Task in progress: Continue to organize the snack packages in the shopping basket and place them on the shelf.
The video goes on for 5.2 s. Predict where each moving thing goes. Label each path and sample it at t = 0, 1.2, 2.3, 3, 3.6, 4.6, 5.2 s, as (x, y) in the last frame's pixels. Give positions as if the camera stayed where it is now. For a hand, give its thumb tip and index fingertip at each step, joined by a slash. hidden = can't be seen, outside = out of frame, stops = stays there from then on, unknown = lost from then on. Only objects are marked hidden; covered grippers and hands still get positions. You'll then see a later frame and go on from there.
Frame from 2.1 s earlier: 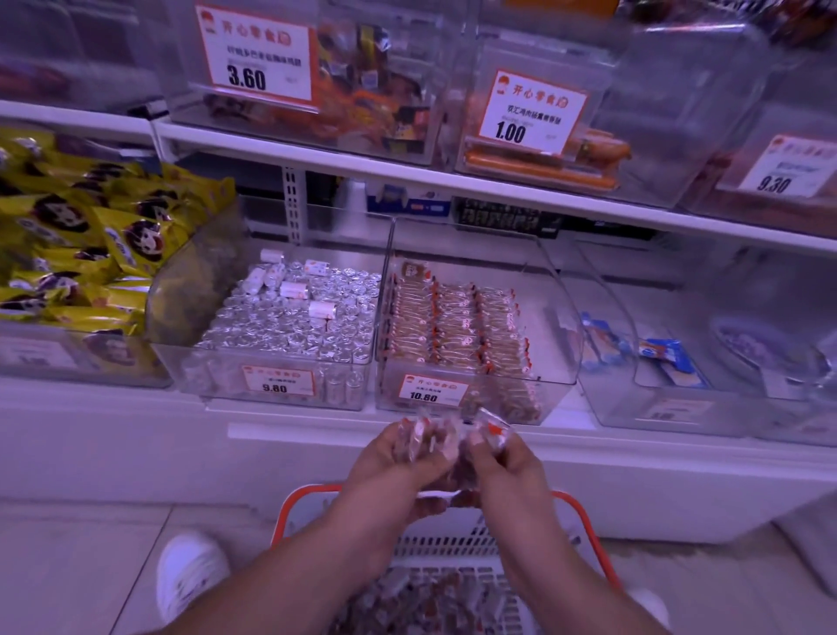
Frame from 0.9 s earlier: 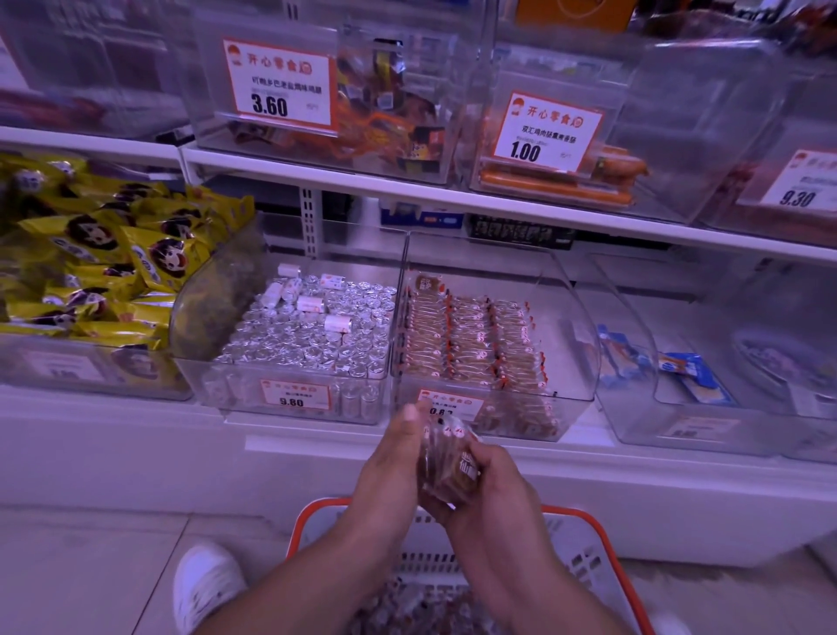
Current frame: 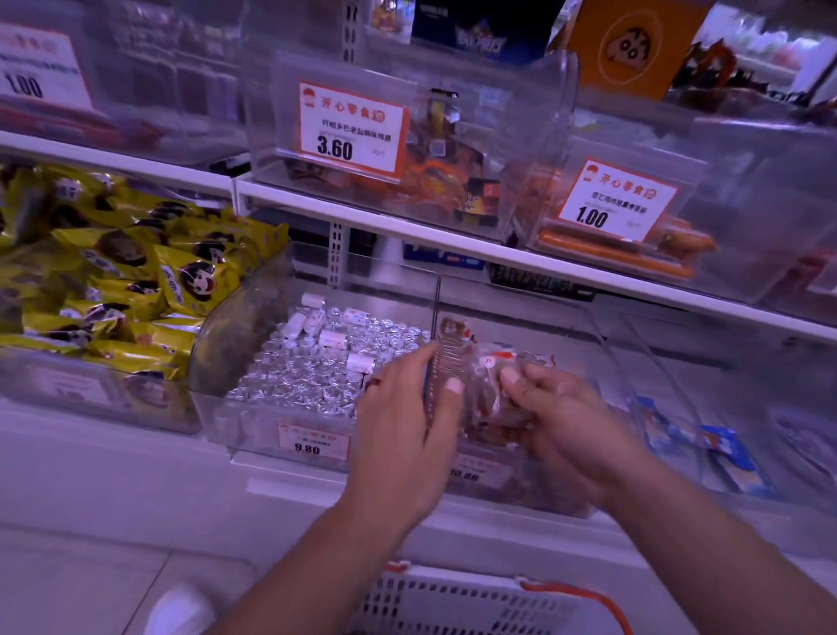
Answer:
bunch of clear-wrapped brown snack packets: (494, 390) (456, 332) (462, 336) stops
left hand: (454, 379)/(444, 343) (428, 414)/(425, 370) (428, 415)/(426, 372) (427, 414)/(426, 369) (405, 439)/(424, 407) outside/(304, 622) outside/(309, 625)
right hand: (496, 376)/(475, 374) (449, 349)/(470, 323) (474, 341)/(481, 330) (461, 342)/(485, 321) (520, 377)/(516, 349) outside outside

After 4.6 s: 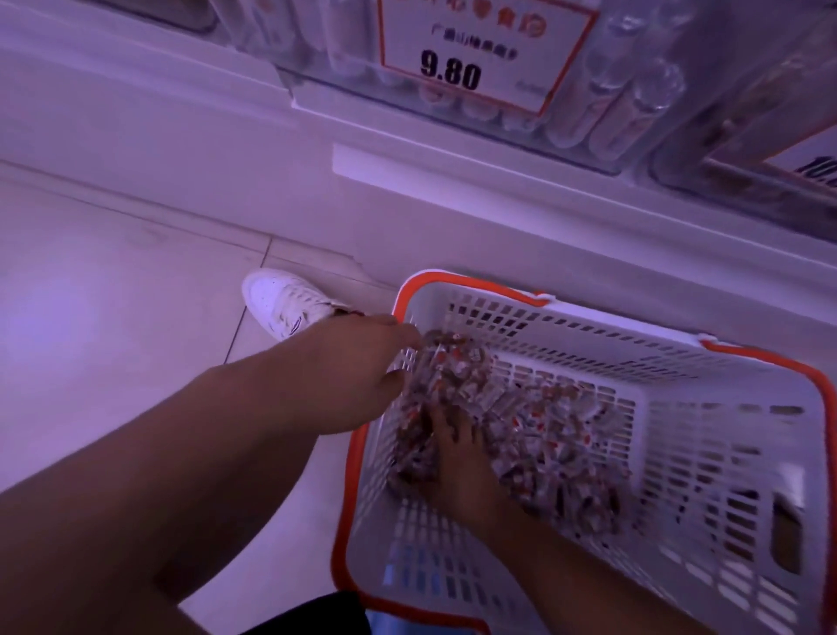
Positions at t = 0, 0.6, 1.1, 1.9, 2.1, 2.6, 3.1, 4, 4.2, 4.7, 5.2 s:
bunch of clear-wrapped brown snack packets: hidden (436, 439) (438, 453) outside outside outside outside outside outside outside outside
left hand: (405, 372)/(425, 337) (422, 370)/(431, 341) (464, 371)/(471, 342) outside outside outside outside (830, 300)/(797, 294) (813, 301)/(774, 259) outside outside
right hand: (397, 477)/(435, 398) (434, 456)/(435, 417) (434, 459)/(434, 443) outside outside outside outside outside outside outside outside

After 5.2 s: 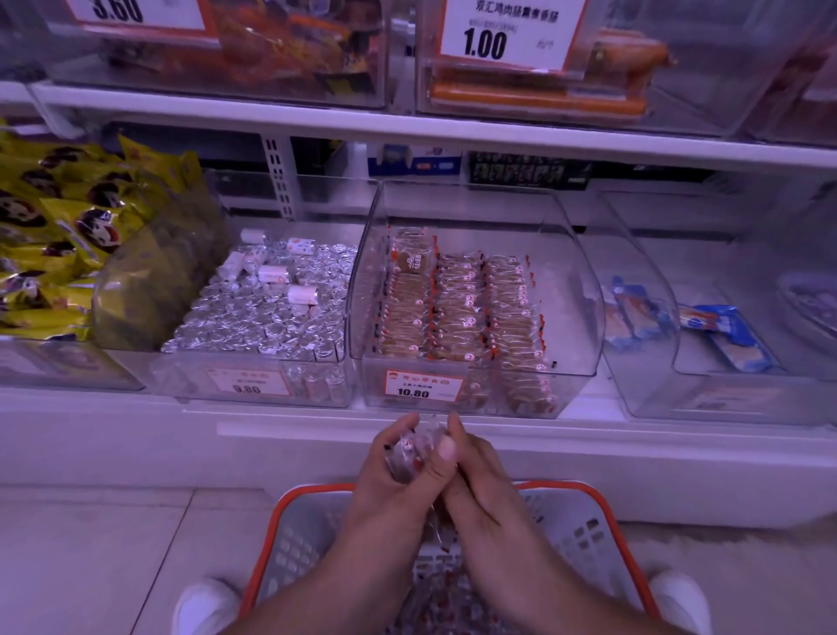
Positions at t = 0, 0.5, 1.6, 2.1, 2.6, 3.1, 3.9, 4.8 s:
bunch of clear-wrapped brown snack packets: (421, 461) (432, 456) (435, 306) (412, 275) (409, 271) (410, 270) hidden hidden
left hand: (461, 450)/(431, 413) (464, 441)/(433, 393) (322, 269)/(345, 250) (350, 323)/(318, 276) (354, 333)/(328, 286) (359, 340)/(341, 294) outside/(277, 565) (287, 618)/(300, 563)
right hand: (439, 461)/(442, 406) (455, 433)/(430, 429) (430, 313)/(412, 283) (402, 296)/(409, 249) (397, 304)/(417, 226) (395, 299)/(421, 239) outside/(379, 621) outside

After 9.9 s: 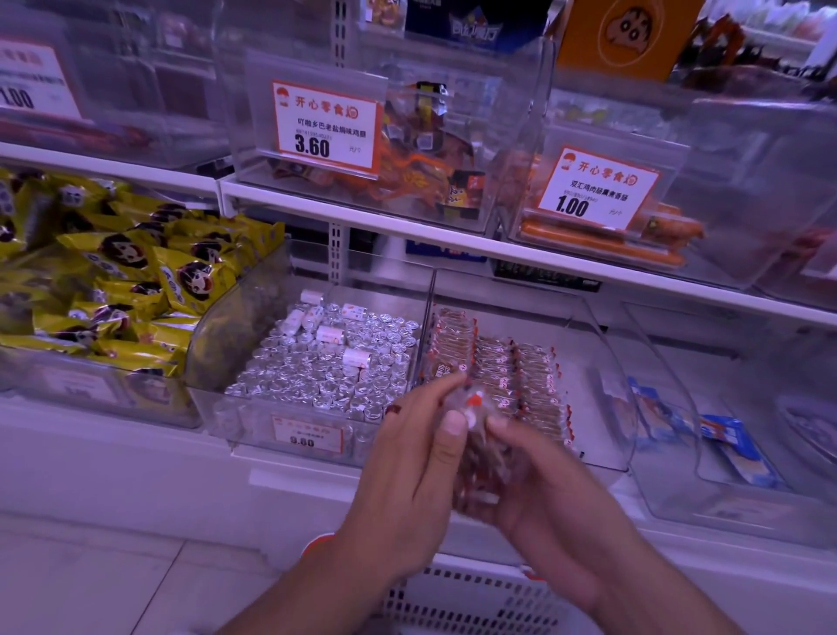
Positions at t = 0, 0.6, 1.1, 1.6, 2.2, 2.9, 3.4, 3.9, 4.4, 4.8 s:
bunch of clear-wrapped brown snack packets: (479, 443) (450, 383) (448, 381) (445, 383) (450, 386) (449, 393) stops
left hand: (453, 409)/(465, 374) (405, 384)/(395, 356) (417, 400)/(403, 368) (417, 405)/(404, 366) (416, 409)/(406, 369) (394, 627)/(408, 607) outside outside outside outside
right hand: (475, 431)/(444, 419) (441, 404)/(448, 343) (425, 407)/(433, 345) (437, 413)/(444, 344) (449, 405)/(442, 349) (454, 618)/(437, 602) outside outside outside outside

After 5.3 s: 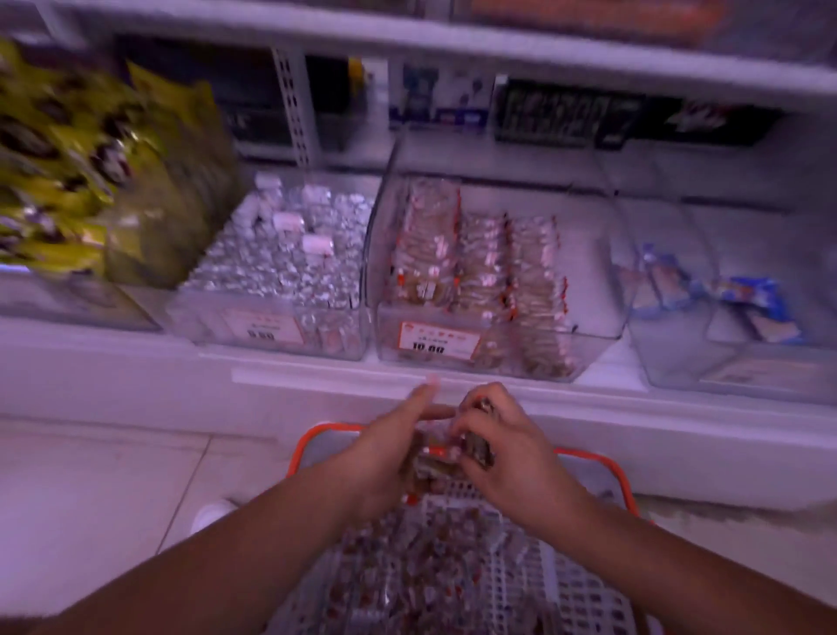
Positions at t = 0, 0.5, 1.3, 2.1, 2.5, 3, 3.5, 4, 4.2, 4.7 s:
bunch of clear-wrapped brown snack packets: (445, 452) (498, 460) (490, 423) (474, 428) (465, 418) (466, 420) (476, 416) (470, 403) (483, 400) (471, 388)
left hand: (447, 398)/(472, 421) (489, 393)/(491, 406) (484, 421)/(479, 375) (488, 397)/(479, 374) (462, 387)/(459, 371) (495, 401)/(489, 384) (482, 404)/(472, 376) (519, 418)/(491, 363) (520, 409)/(498, 358) (488, 346)/(480, 332)
right hand: (456, 452)/(450, 437) (504, 436)/(488, 408) (509, 404)/(503, 380) (489, 409)/(478, 359) (487, 400)/(501, 410) (480, 410)/(485, 368) (499, 411)/(498, 357) (512, 390)/(498, 357) (500, 383)/(443, 382) (495, 362)/(435, 363)

